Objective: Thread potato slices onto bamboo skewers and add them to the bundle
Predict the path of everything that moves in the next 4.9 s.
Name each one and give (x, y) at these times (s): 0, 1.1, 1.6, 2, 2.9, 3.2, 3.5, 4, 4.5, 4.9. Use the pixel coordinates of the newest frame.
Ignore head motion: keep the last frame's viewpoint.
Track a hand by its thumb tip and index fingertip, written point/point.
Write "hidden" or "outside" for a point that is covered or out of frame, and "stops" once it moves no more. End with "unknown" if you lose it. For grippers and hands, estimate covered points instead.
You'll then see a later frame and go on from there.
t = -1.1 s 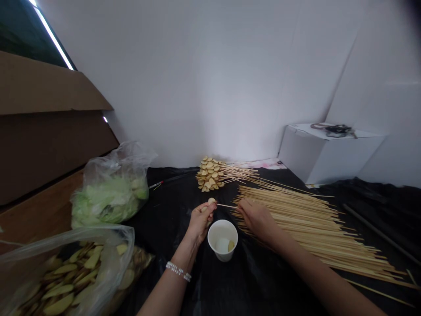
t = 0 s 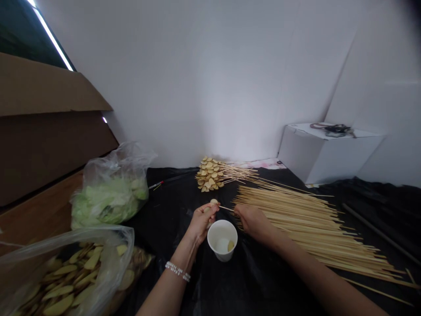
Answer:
round potato slice: (214, 203) (214, 202) (219, 206) (222, 207) (227, 206) stops
left hand: (220, 206)/(219, 208) (218, 204)/(217, 208) (223, 208)/(221, 212) (226, 209)/(225, 211) (205, 205)/(205, 196) stops

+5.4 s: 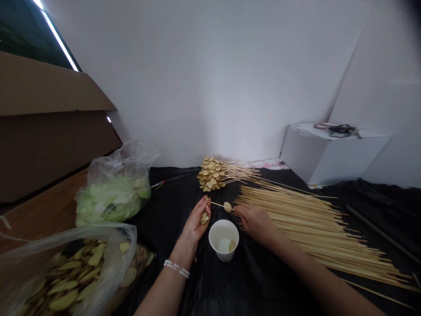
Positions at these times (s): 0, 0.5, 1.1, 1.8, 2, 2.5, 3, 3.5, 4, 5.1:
oval potato slice: (208, 201) (208, 200) (208, 201) (209, 201) (210, 201) (212, 202) (213, 202) (210, 202) (212, 201) (217, 203)
left hand: (207, 202)/(205, 198) (207, 203)/(206, 198) (210, 202)/(209, 199) (212, 202)/(210, 200) (213, 201)/(211, 201) (215, 202)/(214, 201) (216, 202)/(215, 201) (213, 201)/(211, 201) (214, 202)/(213, 201) (221, 205)/(220, 207)

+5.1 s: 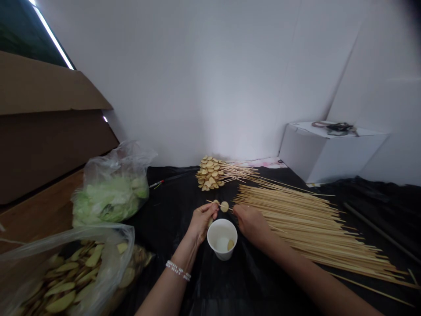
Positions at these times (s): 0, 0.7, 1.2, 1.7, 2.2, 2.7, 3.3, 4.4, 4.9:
pale potato slice: hidden hidden hidden (205, 206) (206, 200) stops
left hand: (219, 205)/(219, 207) (222, 206)/(221, 209) (198, 200)/(204, 195) (203, 204)/(205, 195) (204, 202)/(204, 195) stops

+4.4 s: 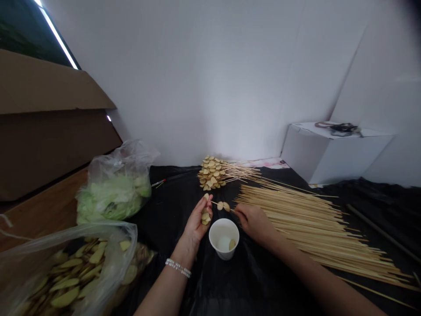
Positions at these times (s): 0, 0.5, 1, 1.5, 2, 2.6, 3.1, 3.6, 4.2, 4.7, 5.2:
pale potato slice: (208, 197) (208, 197) (207, 196) (208, 198) (209, 199) (212, 199) (214, 200) (215, 201) (218, 202) (219, 202) (220, 198)
left hand: (207, 199)/(207, 196) (208, 200)/(207, 196) (209, 200)/(209, 196) (208, 199)/(208, 199) (211, 199)/(210, 200) (214, 200)/(214, 203) (217, 201)/(216, 204) (218, 201)/(218, 206) (221, 202)/(220, 208) (222, 203)/(221, 208) (200, 201)/(207, 195)

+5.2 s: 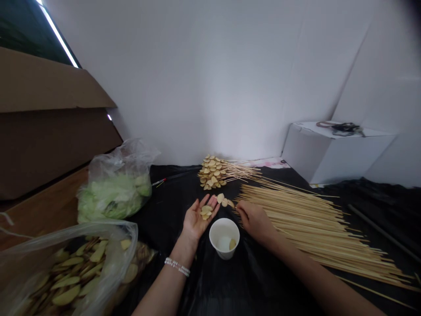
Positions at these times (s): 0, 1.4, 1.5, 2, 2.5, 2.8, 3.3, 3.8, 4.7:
handful of potato slices: (206, 212) (206, 217) (206, 217) (206, 218) (206, 218) (206, 219) stops
left hand: (201, 201)/(207, 194) (208, 202)/(207, 197) (208, 201)/(207, 195) (209, 201)/(208, 198) (209, 202)/(208, 198) (210, 202)/(208, 199) (214, 201)/(211, 200) (214, 200)/(213, 201) (215, 200)/(216, 201)

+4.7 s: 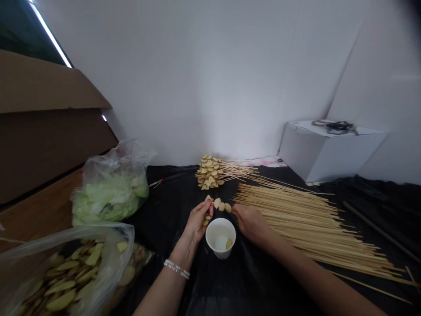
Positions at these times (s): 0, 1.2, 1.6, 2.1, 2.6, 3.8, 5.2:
bamboo skewer: (232, 210) (231, 212) (230, 212) (233, 208) (230, 209) (229, 210) (233, 166)
round potato slice: (228, 208) (226, 209) (226, 210) (228, 205) (224, 206) (224, 206) (226, 164)
oval potato slice: (222, 206) (220, 208) (220, 209) (222, 203) (218, 205) (218, 204) (221, 163)
pale potato slice: (217, 203) (216, 204) (215, 206) (217, 200) (213, 201) (214, 201) (217, 162)
small triangular potato slice: (209, 199) (209, 201) (209, 201) (208, 195) (205, 197) (207, 197) (213, 161)
left hand: (213, 200)/(213, 202) (209, 198)/(212, 201) (207, 198)/(211, 200) (207, 197)/(209, 199) (207, 197)/(206, 198) (212, 199)/(210, 200) (202, 198)/(209, 198)
right hand: (235, 211)/(235, 218) (232, 213)/(233, 219) (232, 213)/(233, 219) (234, 208)/(234, 215) (235, 211)/(235, 218) (235, 213)/(235, 219) (234, 164)/(231, 167)

